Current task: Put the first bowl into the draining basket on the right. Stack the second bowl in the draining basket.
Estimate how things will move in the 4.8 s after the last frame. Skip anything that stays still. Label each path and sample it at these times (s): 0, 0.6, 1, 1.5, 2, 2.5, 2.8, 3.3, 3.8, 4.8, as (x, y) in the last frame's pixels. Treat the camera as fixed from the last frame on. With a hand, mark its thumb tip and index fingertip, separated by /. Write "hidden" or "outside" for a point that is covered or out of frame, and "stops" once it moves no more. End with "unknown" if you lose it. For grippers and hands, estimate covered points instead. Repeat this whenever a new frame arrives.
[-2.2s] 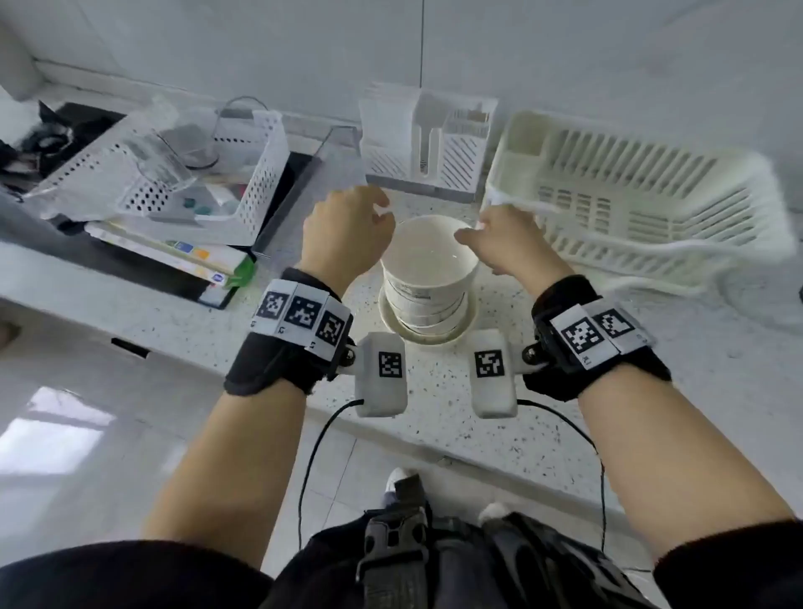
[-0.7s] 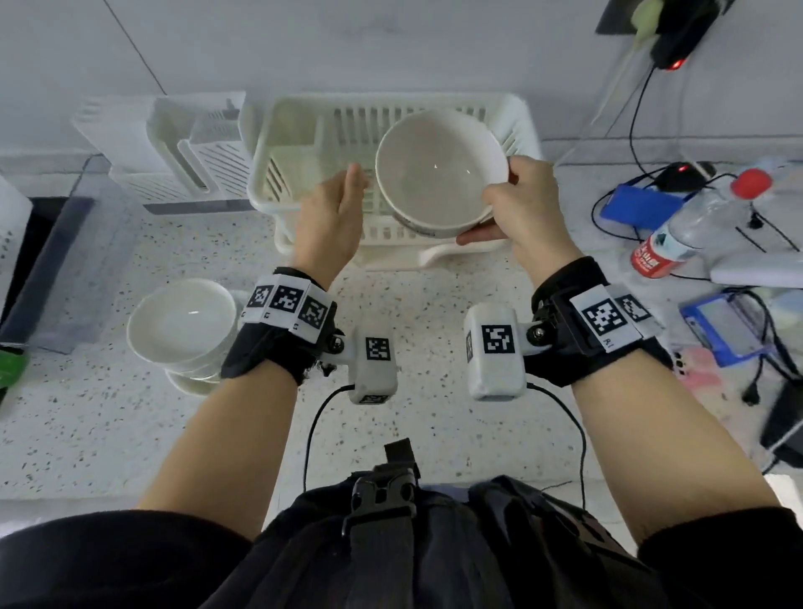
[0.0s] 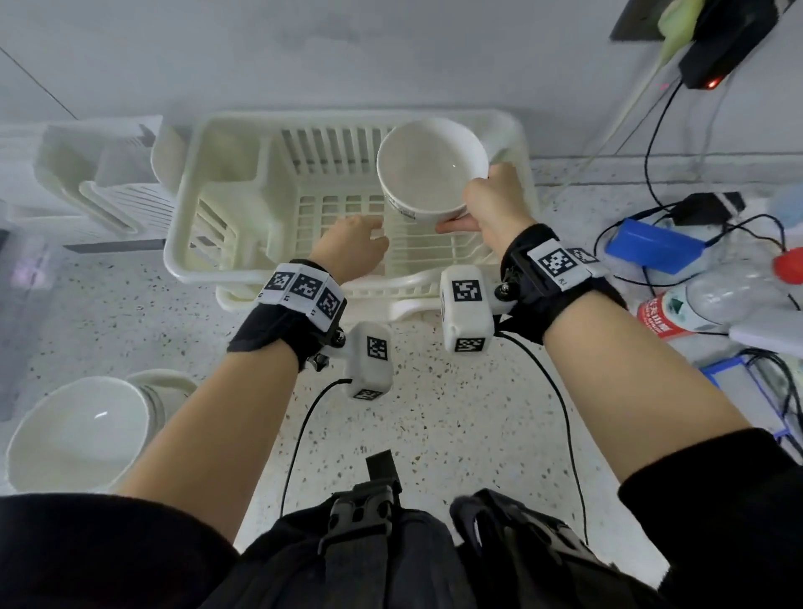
small white bowl with dark label: (432, 171) (431, 186) (432, 187) (417, 211) stops
small white bowl: (78, 437) (78, 437) (78, 437) (78, 437) (78, 437) (93, 433) (104, 426) (77, 417) (248, 328) (438, 160)
left hand: (383, 234)/(385, 220) (394, 222)/(390, 209) (398, 221)/(394, 218) (384, 264)/(377, 241) (158, 404)/(169, 364) outside/(13, 471) (9, 480)/(42, 439) (40, 460)/(58, 423) (153, 367)/(167, 326) (391, 234)/(384, 229)
right hand: (472, 200)/(474, 174) (467, 198)/(464, 180) (460, 203)/(469, 175) (436, 202)/(416, 196) (168, 368)/(174, 367) (101, 440)/(135, 400) (134, 427)/(147, 395) (109, 424)/(116, 380) (305, 375)/(301, 315) (477, 182)/(472, 153)

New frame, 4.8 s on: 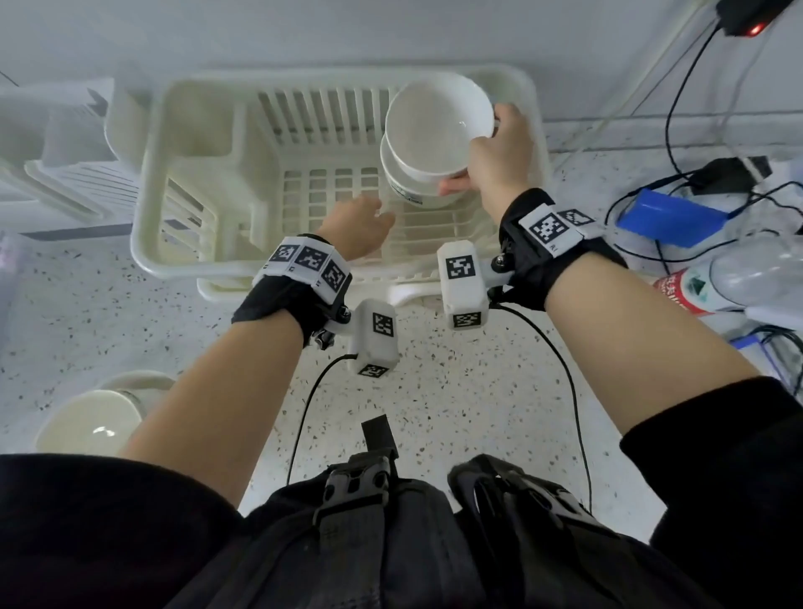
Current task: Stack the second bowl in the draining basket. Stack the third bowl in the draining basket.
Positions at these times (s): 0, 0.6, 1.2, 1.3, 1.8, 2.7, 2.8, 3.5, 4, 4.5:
small white bowl: (439, 126) (430, 148) (432, 150) (432, 150) (414, 179) stops
cream bowl with line pattern: (88, 427) (88, 427) (88, 427) (88, 427) (88, 427) (111, 437) (117, 429) (128, 429) (112, 402) (287, 314)
left hand: (388, 213)/(380, 206) (388, 221)/(378, 230) (391, 224)/(381, 217) (393, 225)/(383, 215) (376, 259)/(371, 234) outside outside/(17, 459) (75, 504)/(83, 458) (48, 493)/(70, 451) (209, 385)/(215, 340)
right hand: (484, 151)/(478, 117) (467, 149)/(462, 135) (475, 169)/(466, 148) (474, 175)/(471, 137) (458, 221)/(439, 206) (87, 476)/(122, 439) (87, 474)/(121, 431) (119, 433)/(98, 388) (132, 456)/(115, 391) (330, 391)/(331, 303)

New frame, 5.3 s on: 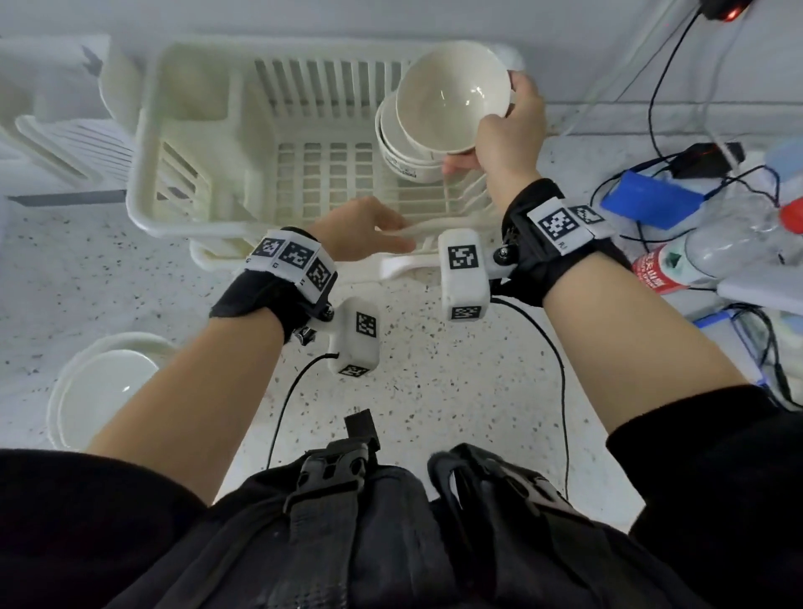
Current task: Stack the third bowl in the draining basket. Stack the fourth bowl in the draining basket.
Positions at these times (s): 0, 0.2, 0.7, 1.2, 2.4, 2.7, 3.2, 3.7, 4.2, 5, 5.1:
cream bowl with line pattern: (453, 98) (436, 102) (431, 113) (429, 114) (407, 142) stops
plain white bowl: (107, 396) (107, 396) (107, 396) (107, 396) (107, 396) (107, 396) (139, 392) (118, 391) (109, 335) (466, 161) (475, 137)
left hand: (416, 248)/(413, 235) (422, 255)/(410, 226) (415, 257)/(401, 209) (415, 257)/(401, 210) (238, 362)/(228, 320) (73, 436)/(70, 390) (58, 455)/(51, 409) (70, 450)/(75, 409) (69, 384)/(71, 341) (396, 244)/(391, 204) (406, 241)/(397, 202)
right hand: (493, 135)/(497, 83) (473, 126)/(475, 83) (469, 134)/(467, 98) (462, 138)/(484, 86) (259, 359)/(243, 351) (137, 428)/(142, 392) (149, 408)/(166, 375) (139, 402)/(142, 365) (150, 379)/(143, 336) (520, 218)/(504, 173) (529, 191)/(513, 151)

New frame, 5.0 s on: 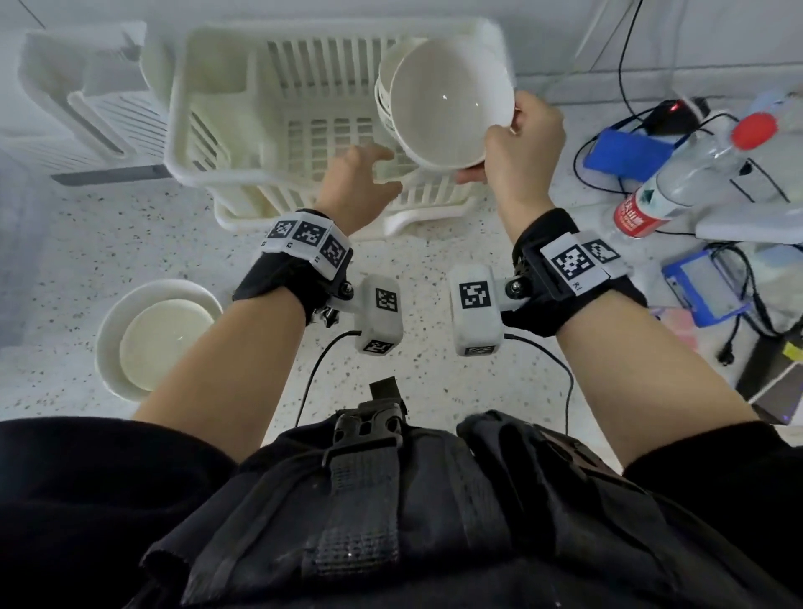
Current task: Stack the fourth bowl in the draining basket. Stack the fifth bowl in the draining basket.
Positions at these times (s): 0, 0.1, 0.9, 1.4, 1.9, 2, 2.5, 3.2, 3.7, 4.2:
plain white bowl: (452, 103) (459, 83) (421, 53) (421, 61) (421, 59) (421, 56) (414, 89) stops
left hand: (395, 183)/(390, 151) (404, 182)/(395, 152) (407, 210)/(393, 157) (406, 210)/(393, 156) (406, 207)/(394, 156) (408, 206)/(395, 155) (377, 201)/(365, 165) (126, 325)/(130, 298) (92, 363)/(113, 326) (88, 354)/(112, 325)
right hand: (500, 145)/(485, 110) (507, 124)/(492, 92) (465, 85)/(449, 69) (462, 90)/(447, 84) (455, 84)/(450, 81) (454, 80)/(453, 78) (439, 135)/(425, 126) (191, 313)/(187, 298) (193, 332)/(197, 312) (196, 324)/(192, 312)

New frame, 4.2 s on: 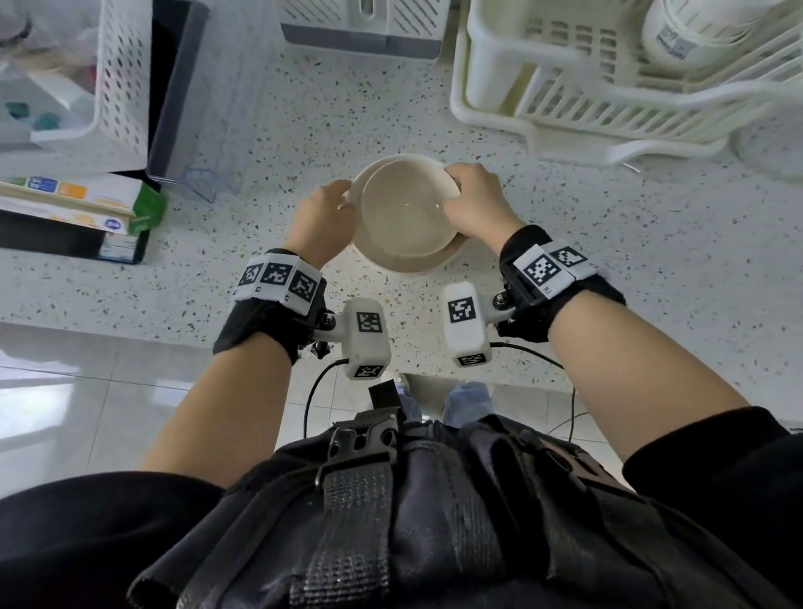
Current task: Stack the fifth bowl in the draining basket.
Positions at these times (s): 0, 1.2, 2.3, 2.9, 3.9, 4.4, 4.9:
cream bowl with line pattern: (409, 207) outside outside outside outside outside outside
left hand: (349, 208)/(359, 187) (709, 99)/(695, 67) (713, 74)/(660, 59) (710, 58)/outside (714, 49)/outside (712, 50)/outside (728, 74)/outside
right hand: (454, 202)/(440, 191) outside outside outside outside outside outside

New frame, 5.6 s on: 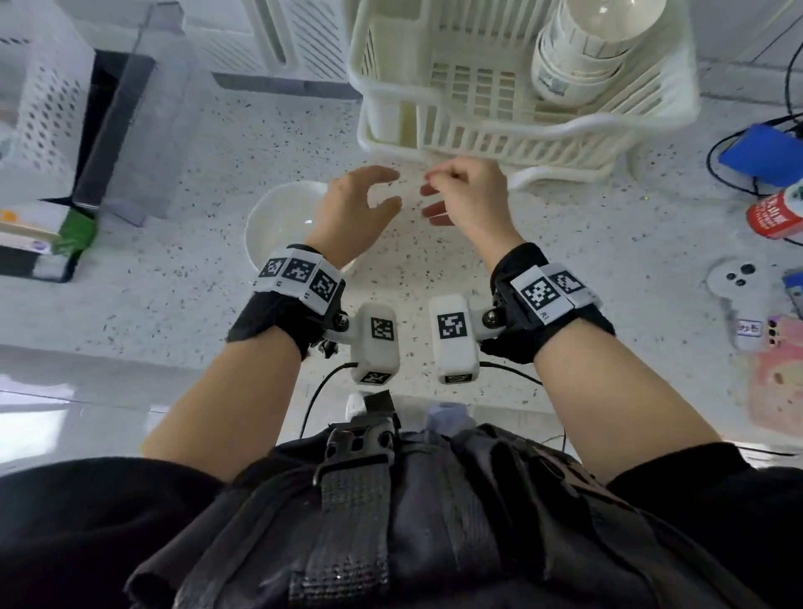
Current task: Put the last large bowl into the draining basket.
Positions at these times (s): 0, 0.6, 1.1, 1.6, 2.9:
large white bowl: (294, 229) (318, 231) (379, 153) (522, 12) (488, 50)
left hand: (400, 194)/(398, 171) (257, 238)/(257, 206) (265, 116)/(286, 115) (422, 61)/(422, 37) (421, 65)/(417, 40)
right hand: (440, 174)/(424, 178) (349, 253)/(351, 230) (430, 189)/(420, 160) (567, 80)/(560, 49) (516, 89)/(512, 78)

